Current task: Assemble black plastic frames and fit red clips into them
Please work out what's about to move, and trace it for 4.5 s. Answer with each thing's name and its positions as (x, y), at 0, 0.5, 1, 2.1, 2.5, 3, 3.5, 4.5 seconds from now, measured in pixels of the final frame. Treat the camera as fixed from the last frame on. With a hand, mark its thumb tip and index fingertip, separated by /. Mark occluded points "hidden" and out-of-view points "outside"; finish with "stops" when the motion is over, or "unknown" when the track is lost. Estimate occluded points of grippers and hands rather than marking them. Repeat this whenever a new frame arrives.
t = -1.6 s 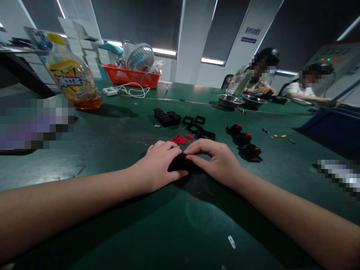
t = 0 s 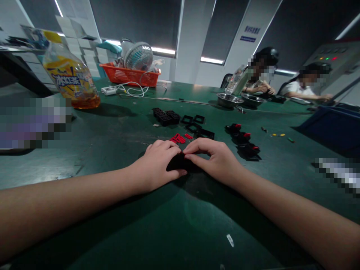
left hand: (182, 170)/(181, 157) (182, 170)/(181, 157) (183, 171)/(181, 156) (175, 150)/(181, 150) (175, 148)/(181, 147) (177, 144)/(181, 147) (177, 144)/(180, 147) (181, 155)/(179, 157)
right hand: (188, 156)/(185, 157) (188, 156)/(185, 158) (188, 156)/(185, 158) (189, 154)/(189, 154) (186, 155)/(191, 153) (185, 153)/(192, 151) (185, 153)/(193, 150) (184, 154)/(183, 152)

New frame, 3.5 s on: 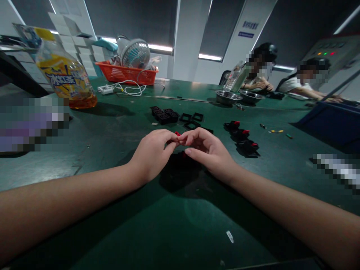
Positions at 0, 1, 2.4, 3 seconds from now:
left hand: (176, 142)/(179, 145) (180, 153)/(179, 155) (180, 169)/(178, 158) (180, 170)/(177, 159)
right hand: (184, 151)/(192, 147) (184, 152)/(182, 150) (182, 155)/(182, 153) (182, 156)/(184, 153)

